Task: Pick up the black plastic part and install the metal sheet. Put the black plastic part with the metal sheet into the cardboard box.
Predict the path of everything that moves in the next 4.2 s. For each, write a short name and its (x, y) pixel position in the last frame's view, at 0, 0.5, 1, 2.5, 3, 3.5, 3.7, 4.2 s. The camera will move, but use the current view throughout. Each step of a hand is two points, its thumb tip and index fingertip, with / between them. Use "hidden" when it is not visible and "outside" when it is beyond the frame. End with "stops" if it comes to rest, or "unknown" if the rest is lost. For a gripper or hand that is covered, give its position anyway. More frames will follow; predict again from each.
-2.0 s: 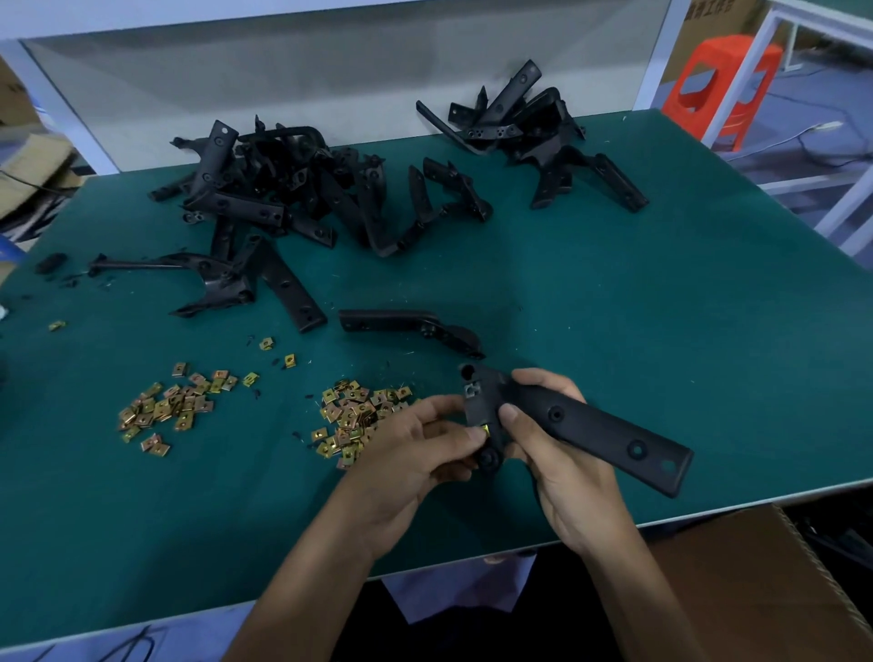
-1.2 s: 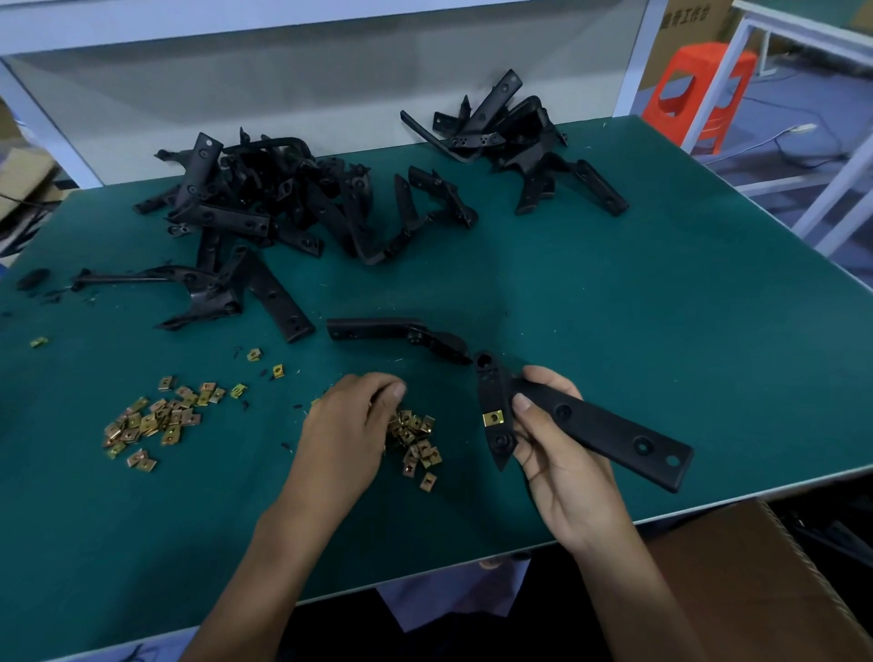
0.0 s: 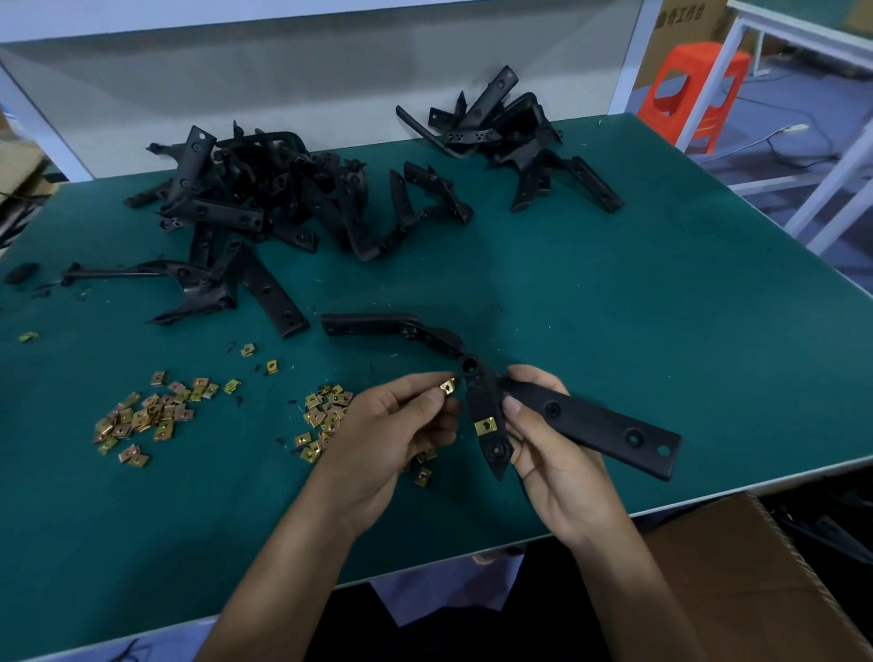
black plastic bracket: (562, 412) (563, 414) (558, 417) (638, 451) outside hidden hidden hidden
black plastic bracket: (391, 325) (391, 325) (391, 325) (391, 325) (391, 325) (391, 325) (391, 325) (434, 322)
brass metal clip: (486, 426) (486, 428) (480, 437) (544, 488) (798, 609) hidden hidden hidden
brass metal clip: (447, 386) (454, 385) (454, 396) (526, 390) (793, 530) hidden hidden hidden
left hand: (439, 396)/(459, 381) (448, 393)/(465, 397) (448, 398)/(457, 412) (510, 400)/(506, 444) unknown
right hand: (506, 401)/(507, 371) (507, 401)/(506, 370) (503, 407)/(501, 379) (565, 435)/(563, 388) (854, 578)/(844, 522) outside (668, 446)/(667, 422) (492, 410)/(483, 401)

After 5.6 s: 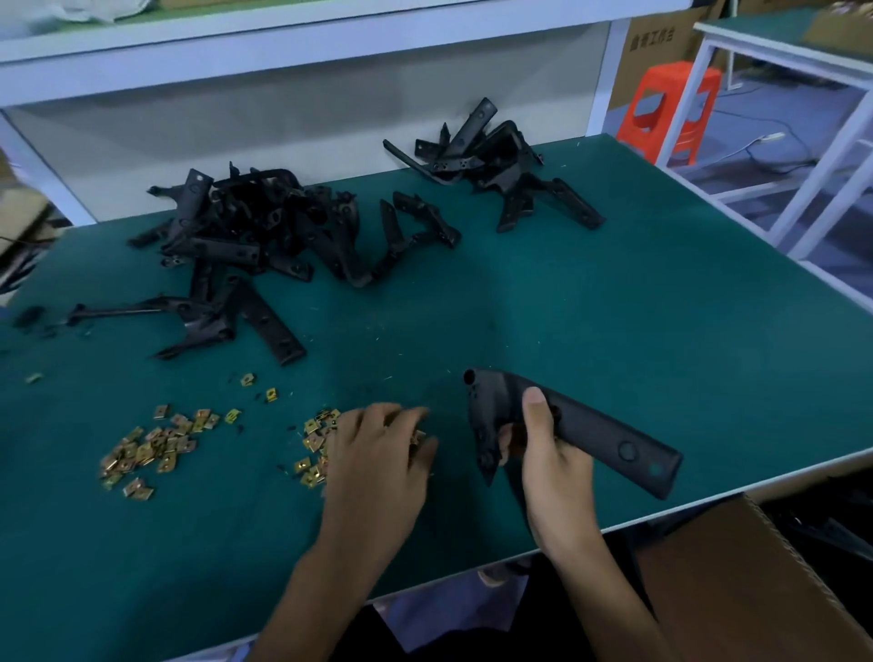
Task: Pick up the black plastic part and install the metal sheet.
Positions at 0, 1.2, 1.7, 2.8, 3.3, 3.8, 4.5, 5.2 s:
black plastic bracket: (562, 416) (554, 408) (550, 408) (546, 407) (546, 410) (549, 409) (541, 417) outside
brass metal clip: hidden (463, 440) (462, 436) (468, 433) (469, 435) (474, 435) (464, 437) outside
brass metal clip: hidden hidden hidden hidden hidden (441, 394) (454, 396) outside
left hand: (434, 435)/(424, 414) (455, 443)/(454, 435) (456, 440)/(465, 430) (380, 402)/(385, 407) (406, 397)/(401, 395) (439, 398)/(445, 384) (455, 396)/(463, 395) (704, 514)/(720, 486)
right hand: (529, 384)/(513, 393) (489, 408)/(476, 390) (485, 409)/(473, 393) (476, 408)/(465, 392) (478, 405)/(463, 387) (482, 403)/(464, 391) (469, 413)/(455, 396) outside

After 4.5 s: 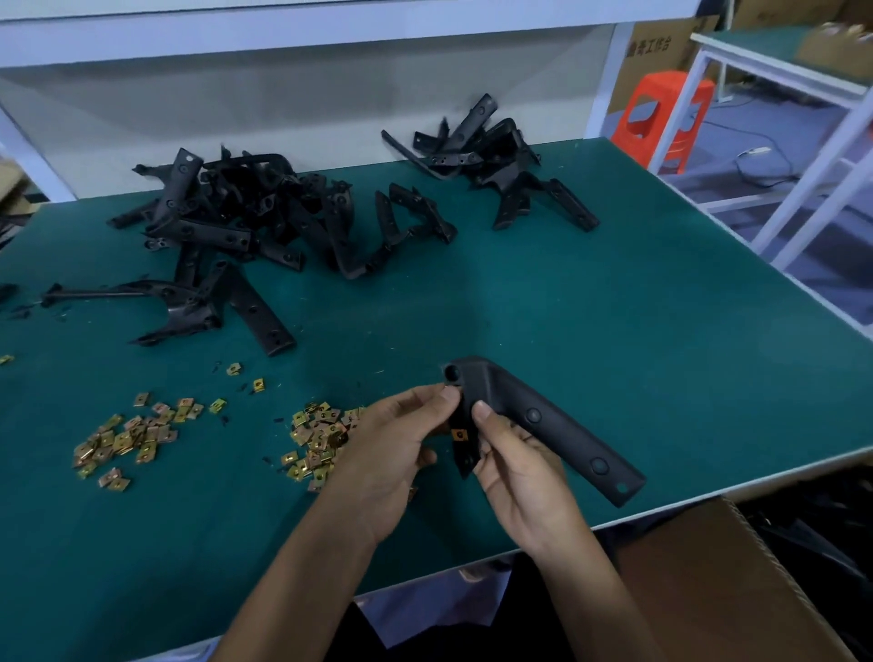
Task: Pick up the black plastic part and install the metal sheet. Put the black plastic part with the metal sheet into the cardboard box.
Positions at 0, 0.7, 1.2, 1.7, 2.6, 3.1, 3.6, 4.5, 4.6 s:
black plastic bracket: (532, 416) outside hidden hidden hidden hidden hidden hidden hidden
pile of black plastic brackets: (245, 212) (245, 212) (245, 212) (245, 212) hidden hidden hidden (378, 237) (378, 237)
brass metal clip: (460, 434) outside hidden hidden hidden hidden hidden hidden hidden
brass metal clip: (452, 392) outside hidden hidden hidden hidden hidden hidden hidden
left hand: (453, 392)/(460, 391) (699, 517)/(714, 490) (440, 375)/(451, 363) unknown
right hand: (466, 410)/(451, 392) outside/(868, 537) (582, 433)/(574, 418) unknown

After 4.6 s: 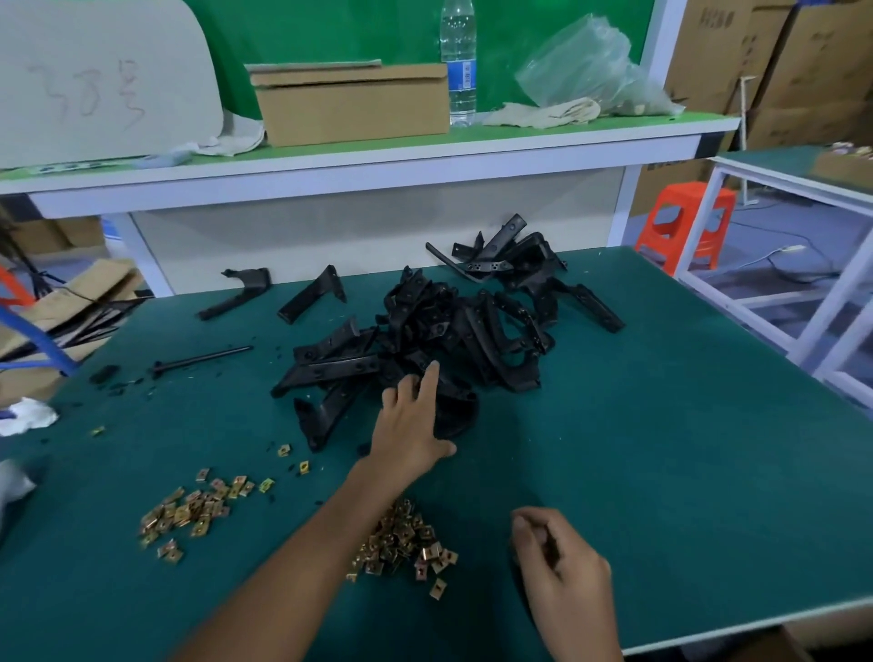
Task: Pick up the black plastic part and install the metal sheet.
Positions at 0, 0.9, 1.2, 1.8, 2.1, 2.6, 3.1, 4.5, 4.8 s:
black plastic bracket: (447, 420) (513, 415) (575, 533) (581, 535) (583, 536) (573, 535) (552, 484) (542, 488) (547, 439)
brass metal clip: hidden hidden hidden hidden hidden hidden (416, 502) (466, 498) (483, 443)
left hand: (455, 444)/(431, 362) (475, 381)/(469, 376) (445, 519)/(447, 495) (431, 531)/(430, 518) (449, 565)/(443, 540) (433, 474)/(435, 479) (410, 507)/(428, 493) (449, 482)/(457, 477) (430, 500)/(426, 477)
right hand: (514, 529)/(509, 531) (489, 529)/(507, 493) (537, 492)/(526, 484) unknown

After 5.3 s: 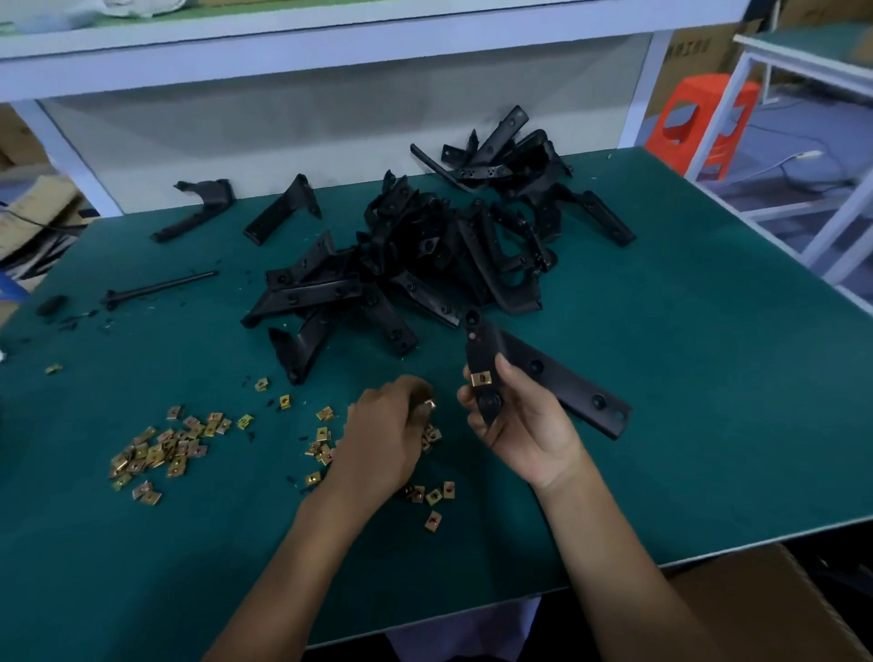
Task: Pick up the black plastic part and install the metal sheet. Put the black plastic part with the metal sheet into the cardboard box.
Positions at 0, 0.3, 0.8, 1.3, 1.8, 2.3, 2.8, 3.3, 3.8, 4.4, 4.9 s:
black plastic bracket: (539, 369) (530, 372) (524, 377) (522, 378) (514, 384) (677, 480) hidden hidden hidden hidden hidden
black plastic bracket: (426, 298) (426, 298) (426, 298) (426, 298) (426, 298) (426, 298) (426, 298) (430, 308) (500, 331) (569, 413) (542, 401)
brass metal clip: (480, 378) (472, 392) (466, 403) (462, 403) (449, 413) (583, 497) hidden hidden hidden hidden hidden
brass metal clip: (428, 404) (416, 371) (432, 366) (429, 360) (440, 370) (571, 442) hidden hidden hidden hidden hidden
left hand: (424, 401)/(432, 390) (423, 373)/(423, 356) (421, 361)/(435, 376) (420, 354)/(444, 372) (429, 360)/(440, 379) (491, 410)/(498, 404) (475, 377)/(463, 358) (439, 324)/(425, 297) (505, 342)/(522, 315) (426, 419)/(422, 387) (415, 422)/(419, 404)
right hand: (489, 362)/(463, 362) (469, 373)/(463, 378) (472, 381)/(447, 384) (464, 375)/(428, 376) (452, 385)/(420, 384) (599, 484)/(568, 466) outside (564, 448)/(560, 422) (535, 441)/(549, 393) (550, 420)/(543, 387) (524, 399)/(516, 360)

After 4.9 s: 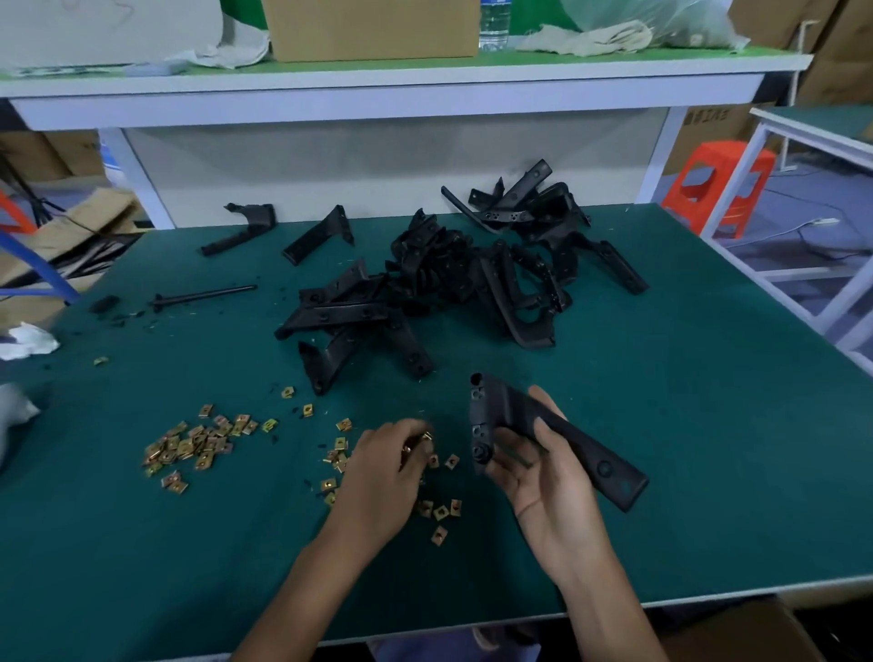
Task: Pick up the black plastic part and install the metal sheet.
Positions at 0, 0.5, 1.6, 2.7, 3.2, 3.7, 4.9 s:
black plastic bracket: (548, 430) (551, 456) (548, 458) (476, 440) (464, 426) (564, 418) (563, 450)
brass metal clip: hidden hidden hidden (444, 396) (383, 392) (432, 442) (477, 466)
left hand: (428, 440)/(432, 424) (427, 441)/(433, 429) (423, 434)/(427, 430) (442, 396)/(437, 393) (381, 402)/(383, 385) (429, 452)/(440, 440) (476, 478)/(472, 455)
right hand: (532, 426)/(527, 390) (527, 439)/(511, 414) (522, 440)/(508, 417) (451, 405)/(440, 398) (469, 419)/(449, 402) (598, 376)/(530, 382) (506, 457)/(537, 421)

